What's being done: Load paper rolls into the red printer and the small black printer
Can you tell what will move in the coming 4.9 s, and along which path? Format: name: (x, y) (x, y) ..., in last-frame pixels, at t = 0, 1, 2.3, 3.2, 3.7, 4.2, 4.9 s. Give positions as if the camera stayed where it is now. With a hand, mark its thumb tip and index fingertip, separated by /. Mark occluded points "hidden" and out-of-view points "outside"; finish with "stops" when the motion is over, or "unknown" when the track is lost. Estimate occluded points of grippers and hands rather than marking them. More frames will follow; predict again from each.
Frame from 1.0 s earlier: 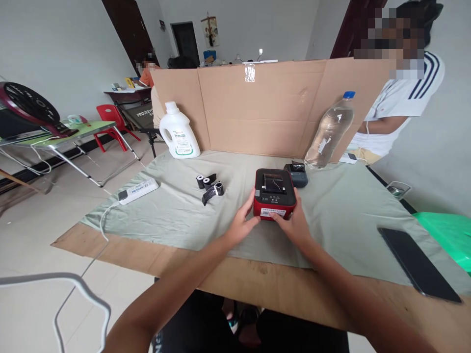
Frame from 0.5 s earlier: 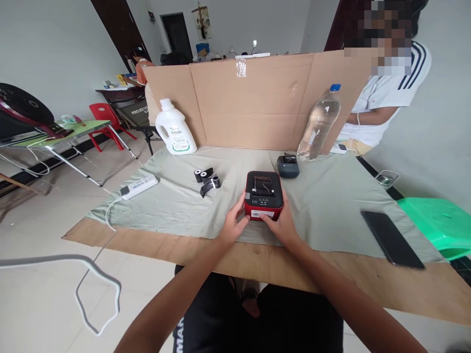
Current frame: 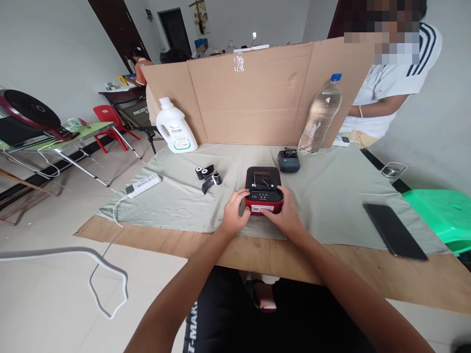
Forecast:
red printer with black lid: (263, 190) (262, 195) (263, 193) (267, 196) (266, 201) stops
black paper roll with white core: hidden hidden (262, 173) (263, 185) (254, 174) (245, 178) (242, 176)
left hand: (245, 208)/(250, 194) (241, 205)/(247, 191) (252, 201)/(257, 191) (247, 204)/(255, 202) (245, 177)/(245, 172) (237, 178)/(237, 175) (235, 179)/(236, 175)
right hand: (263, 208)/(276, 186) (263, 209)/(275, 185) (268, 159)/(274, 166) (263, 188)/(263, 187) (257, 178)/(253, 173) (248, 183)/(244, 179) (244, 184)/(245, 178)

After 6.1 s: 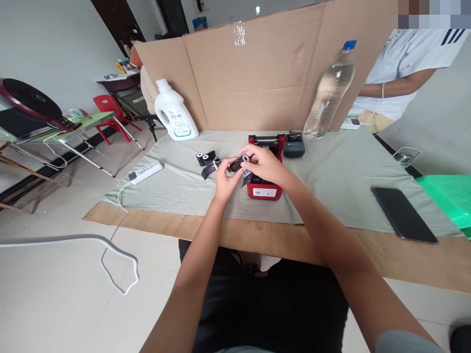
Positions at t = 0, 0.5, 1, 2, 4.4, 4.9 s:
black paper roll with white core: (238, 164) (241, 163) (245, 162) (233, 166) (196, 166) (197, 166)
left hand: (245, 167)/(239, 159) (247, 169)/(241, 156) (250, 174)/(241, 154) (243, 168)/(235, 159) (202, 169)/(197, 169) (203, 169)/(196, 171)
right hand: (246, 165)/(239, 157) (249, 165)/(240, 152) (247, 160)/(240, 155) (236, 167)/(234, 168) unknown

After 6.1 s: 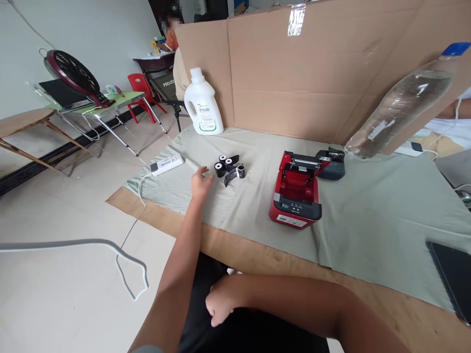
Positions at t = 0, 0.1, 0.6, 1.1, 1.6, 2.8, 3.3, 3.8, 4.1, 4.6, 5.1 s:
black paper roll with white core: (222, 160) (222, 160) (221, 157) (242, 149) (300, 190) (302, 194) (303, 196) hidden hidden hidden hidden
left hand: (213, 174)/(208, 166) (210, 163)/(208, 159) (223, 158)/(225, 157) (253, 149)/(249, 148) (294, 187)/(303, 184) (298, 198)/(298, 206) (299, 196)/(301, 204) (308, 184)/(313, 191) (291, 177)/(298, 163) (281, 187)/(285, 164) (281, 190)/(288, 171)
right hand: (218, 331)/(226, 320) (220, 332)/(226, 321) (216, 333)/(225, 320) (216, 337)/(228, 325) (217, 343)/(226, 323) unknown

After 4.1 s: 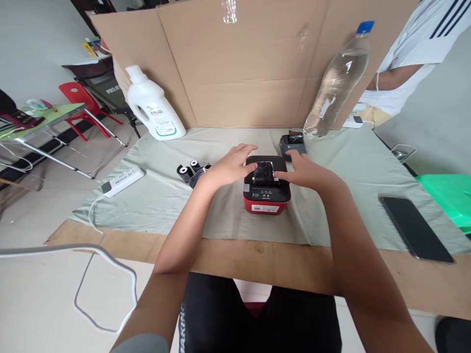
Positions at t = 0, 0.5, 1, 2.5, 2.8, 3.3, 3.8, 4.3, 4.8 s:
red printer with black lid: (266, 185) (266, 183) (267, 185) (264, 186) (255, 150) (256, 144) stops
small black printer: (293, 146) (293, 146) (293, 146) (293, 146) (293, 146) (293, 146) (292, 151) (281, 183) (280, 185)
left hand: (255, 165)/(260, 149) (250, 178)/(250, 153) (250, 180)/(254, 160) (254, 178)/(252, 159) (248, 144)/(248, 129) (245, 137)/(248, 130) (263, 184)/(252, 161) (266, 200)/(268, 180) (260, 200)/(267, 184)
right hand: (272, 176)/(280, 161) (279, 174)/(272, 159) (279, 177)/(274, 161) (265, 204)/(280, 174) (258, 165)/(268, 141) (262, 156)/(266, 139) (283, 161)/(303, 149) (268, 195)/(292, 177) (266, 198)/(294, 179)

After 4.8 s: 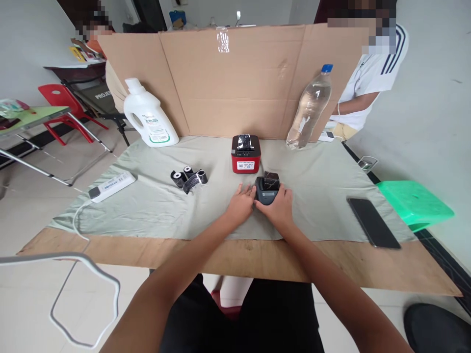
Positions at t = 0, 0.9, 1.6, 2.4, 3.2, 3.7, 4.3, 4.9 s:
black paper roll with white core: hidden hidden (266, 183) (266, 179) (246, 177) (246, 179) (245, 182) (244, 176)
left hand: (250, 203)/(256, 188) (251, 198)/(261, 181) (254, 203)/(268, 183) (251, 196)/(258, 176) (242, 179)/(241, 174) (246, 182)/(241, 173) (252, 194)/(246, 172) (246, 188)/(239, 166)
right hand: (255, 202)/(278, 184) (287, 181)/(279, 171) (277, 175)/(277, 161) (273, 182)/(268, 180) (248, 178)/(247, 172) (247, 177)/(245, 173) (245, 182)/(242, 177) (245, 183)/(244, 179)

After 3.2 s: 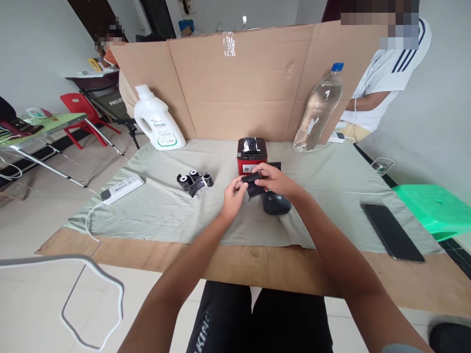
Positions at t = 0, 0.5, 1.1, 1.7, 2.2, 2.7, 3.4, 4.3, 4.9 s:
black paper roll with white core: (252, 181) (251, 183) (251, 186) (250, 180) (217, 160) (214, 170) stops
black paper roll with white core: (194, 176) (194, 176) (194, 176) (194, 176) (194, 176) (194, 176) (202, 161) (273, 186) (271, 187)
left hand: (248, 183)/(247, 177) (252, 186)/(247, 176) (259, 198)/(252, 176) (252, 192)/(245, 170) (256, 194)/(252, 178) (257, 194)/(251, 176) (255, 194)/(252, 179) (263, 203)/(267, 187) (273, 207)/(276, 205)
right hand: (254, 182)/(253, 176) (252, 181)/(251, 177) (251, 186)/(248, 181) (251, 187)/(250, 183) (217, 166)/(217, 164) (208, 164)/(209, 154) (209, 157)/(208, 151) (274, 186)/(267, 186) (273, 186)/(270, 185)

